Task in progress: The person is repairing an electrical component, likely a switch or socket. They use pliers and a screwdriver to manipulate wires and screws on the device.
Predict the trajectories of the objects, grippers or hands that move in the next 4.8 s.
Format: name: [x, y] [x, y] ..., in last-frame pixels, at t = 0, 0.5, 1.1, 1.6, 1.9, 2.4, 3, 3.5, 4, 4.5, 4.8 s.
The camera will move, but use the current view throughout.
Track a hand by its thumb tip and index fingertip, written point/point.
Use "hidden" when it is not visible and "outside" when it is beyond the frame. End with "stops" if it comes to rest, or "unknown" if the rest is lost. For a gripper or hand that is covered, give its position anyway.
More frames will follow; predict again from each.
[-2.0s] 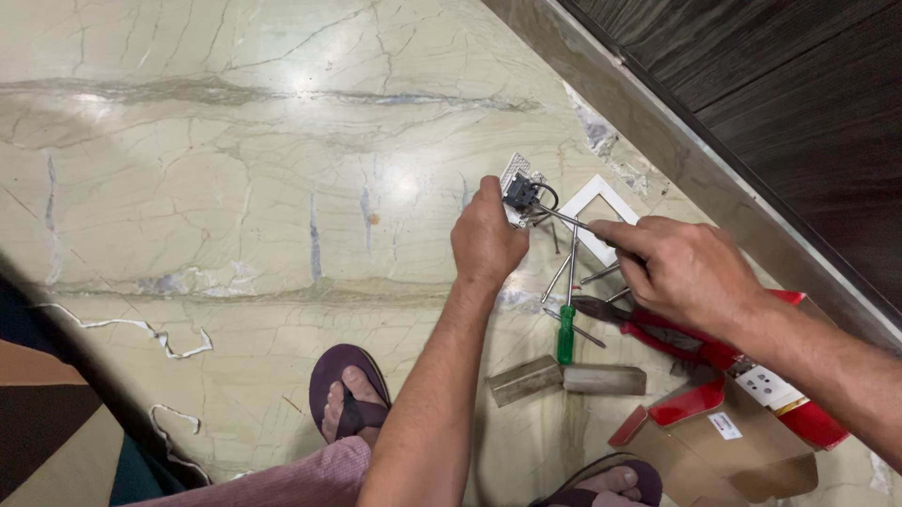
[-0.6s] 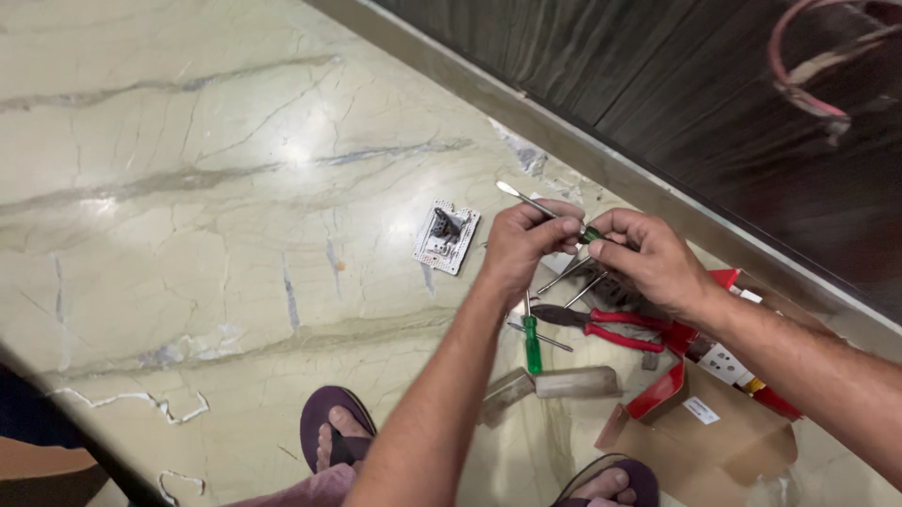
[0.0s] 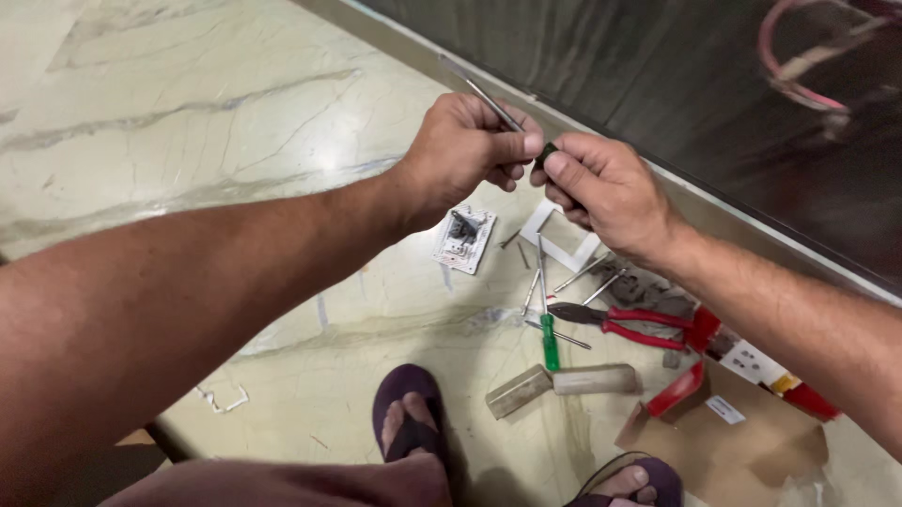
white socket module with black back: [464, 238] [464, 238] [464, 238] [464, 238] [464, 238] [464, 238] [450, 249] [472, 241] [488, 247] [489, 244] [497, 251]
dark green screwdriver handle: [547, 156] [481, 198] [453, 221] [458, 272] [531, 254] [535, 261] stops
steel screwdriver shaft: [486, 97] [412, 157] [407, 173] [303, 118] [362, 201] [438, 307] [410, 294] stops
left hand: [535, 141]/[536, 146] [474, 195]/[482, 186] [451, 221]/[464, 212] [352, 158]/[357, 172] [444, 308]/[450, 304] [448, 320]/[456, 308] [398, 204]/[440, 215] [418, 208]/[451, 190] [420, 197]/[477, 201] [419, 202]/[456, 178] [424, 234]/[450, 174]
right hand: [548, 155]/[537, 182] [497, 204]/[484, 229] [477, 237]/[468, 248] [470, 279]/[471, 294] [540, 266]/[547, 251] [465, 233]/[475, 210] [440, 211]/[434, 206] [428, 230]/[425, 220] [468, 208]/[468, 206] [475, 216]/[473, 211] [482, 207]/[479, 204]

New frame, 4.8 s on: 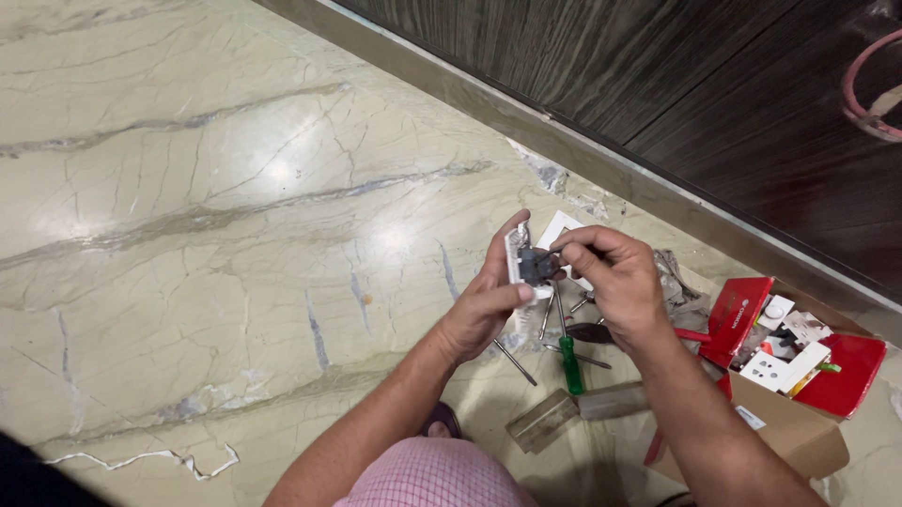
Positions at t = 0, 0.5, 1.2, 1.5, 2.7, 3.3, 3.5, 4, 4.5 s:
white socket module with black back: [528, 273] [538, 279] [525, 283] [525, 283] [455, 257] [449, 258] [449, 258] [445, 255] [439, 255]
bright green screwdriver: [567, 346] [567, 346] [567, 346] [567, 346] [568, 326] [567, 290] [566, 291] [586, 271] [600, 300]
left hand: [526, 291]/[524, 213] [537, 295]/[530, 226] [530, 306]/[523, 222] [519, 291]/[521, 230] [437, 261]/[455, 197] [429, 257]/[448, 199] [429, 256]/[448, 201] [422, 248]/[449, 193] [414, 249]/[433, 199]
right hand: [566, 249]/[558, 245] [568, 242]/[560, 241] [560, 254]/[553, 252] [559, 254]/[550, 251] [557, 332]/[572, 323] [571, 294]/[570, 284] [562, 293]/[562, 284] [589, 281]/[578, 263] [599, 306]/[598, 286]

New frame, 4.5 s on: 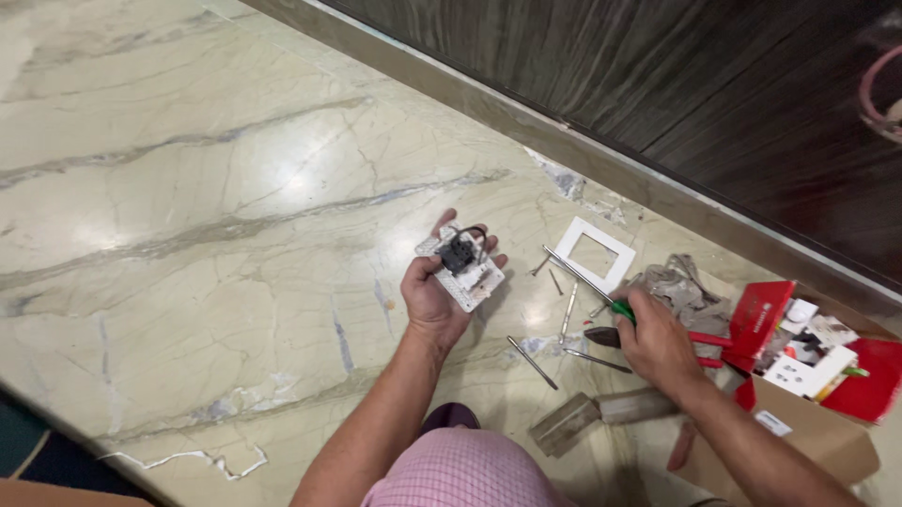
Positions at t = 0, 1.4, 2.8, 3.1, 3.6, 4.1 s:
white socket module with black back: [459, 263] [542, 269] [555, 276] [541, 277] [520, 285] [481, 269]
left hand: [436, 257]/[453, 209] [508, 262]/[510, 236] [527, 293]/[529, 271] [505, 282]/[519, 227] [501, 291]/[535, 227] [462, 275]/[508, 239]
right hand: [618, 314]/[616, 294] [568, 279]/[565, 262] [581, 297]/[590, 289] [567, 307]/[581, 302] [538, 328]/[546, 308] [636, 255]/[638, 248]

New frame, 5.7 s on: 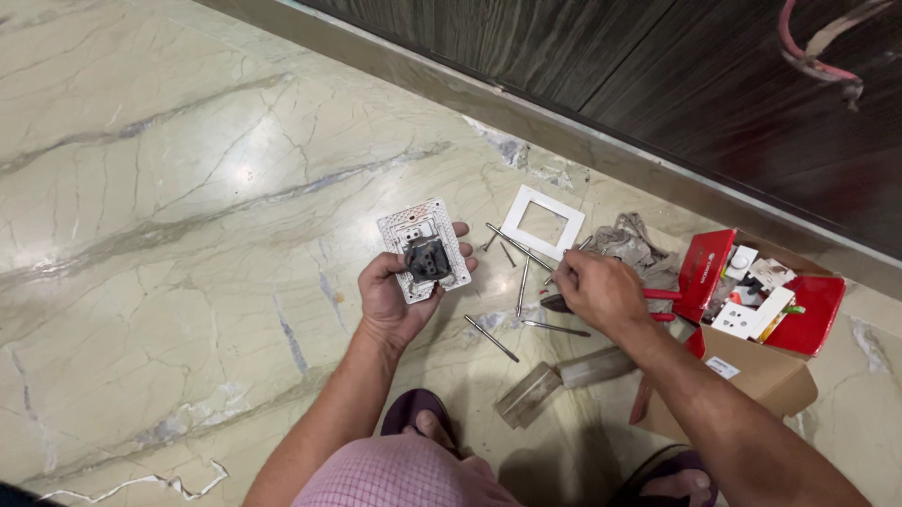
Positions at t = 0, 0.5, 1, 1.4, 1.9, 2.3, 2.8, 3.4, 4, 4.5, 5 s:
white socket module with black back: [424, 249] [431, 255] [430, 253] [451, 220] [488, 204] [435, 218] [430, 244] [418, 260] [410, 268] stops
dark green screwdriver handle: [600, 270] [600, 270] [600, 270] [600, 270] [600, 270] [600, 270] [600, 270] [600, 270] [600, 270] [610, 254] [620, 239]
bright green screwdriver: [552, 273] [556, 272] [562, 246] [623, 272] [777, 281] [628, 298] [565, 266] [539, 270] [521, 291] [483, 342] [478, 369]
left hand: [399, 262]/[448, 218] [408, 261]/[458, 226] [407, 258]/[456, 228] [413, 184]/[478, 176] [441, 175]/[507, 149] [386, 196]/[444, 163] [398, 220]/[436, 217] [417, 250]/[420, 239] [462, 246]/[481, 250] [489, 279]/[499, 288] [500, 317]/[490, 316]
right hand: [558, 273]/[567, 274] [553, 277]/[559, 271] [554, 254]/[556, 261] [589, 283]/[575, 267] [727, 276]/[697, 257] [628, 303]/[609, 283] [569, 278]/[560, 262] [538, 282]/[536, 264] [513, 303]/[514, 301] [572, 264]/[573, 258] [620, 252]/[612, 234]

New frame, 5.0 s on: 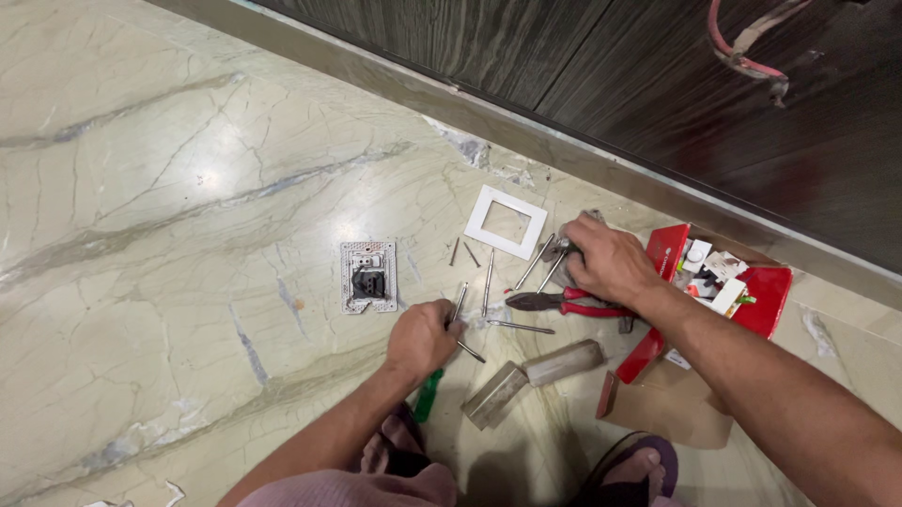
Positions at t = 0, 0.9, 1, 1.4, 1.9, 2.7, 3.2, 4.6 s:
dark green screwdriver handle: [569, 244] [553, 262] [551, 262] [531, 270] [515, 272] [527, 285] [541, 288] [576, 233]
bright green screwdriver: [433, 377] [435, 387] [434, 388] [412, 398] stops
steel screwdriver shaft: [552, 269] [520, 286] [517, 287] [505, 293] [469, 282] stops
left hand: [462, 323]/[452, 322] [467, 330]/[453, 327] [468, 332]/[455, 329] [489, 296]/[485, 272] [448, 267]/[453, 263] [465, 362]/[472, 355] [461, 360]/[472, 345] [470, 356]/[478, 346]
right hand: [575, 256]/[567, 238] [565, 287]/[552, 281] [561, 282]/[550, 277] [511, 277]/[513, 271] [504, 279]/[508, 268] [515, 293]/[523, 285] [529, 292]/[534, 283] [562, 229]/[565, 230]

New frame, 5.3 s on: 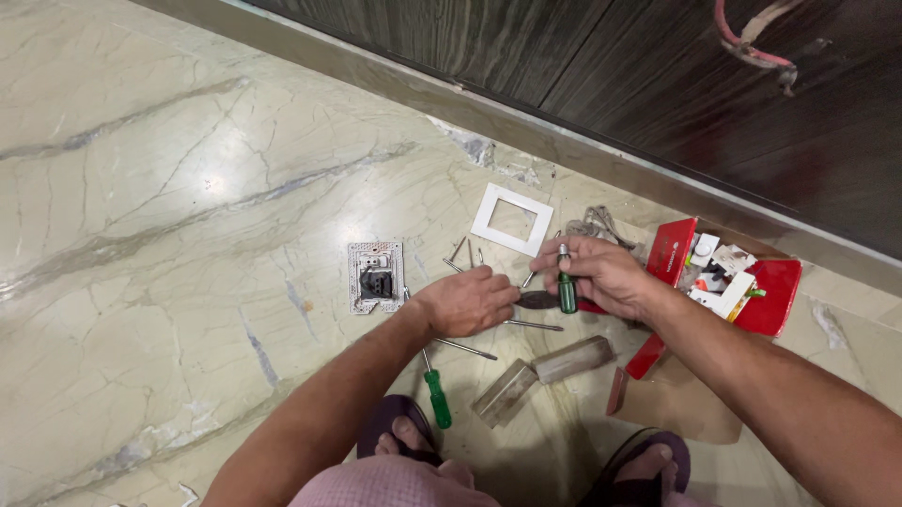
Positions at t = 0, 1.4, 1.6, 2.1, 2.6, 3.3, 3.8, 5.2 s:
dark green screwdriver handle: [567, 286] [550, 267] [530, 279] [547, 283] [551, 284] [529, 251] [486, 260] [486, 266]
steel screwdriver shaft: [481, 261] [500, 272] [498, 282] [502, 287] [499, 289] [489, 202] [489, 178] [519, 173]
left hand: [498, 317]/[499, 311] [497, 279]/[501, 272] [497, 282]/[501, 278] [504, 289]/[500, 286] [486, 296]/[490, 292] [460, 235]/[456, 217] [496, 279]/[503, 275] [495, 284]/[501, 286]
right hand: [560, 264]/[542, 253] [540, 276]/[527, 263] [541, 291]/[530, 266] [538, 299]/[532, 283] [534, 297]/[528, 286] [529, 252]/[514, 262] [501, 232]/[476, 232] [505, 250]/[493, 223]

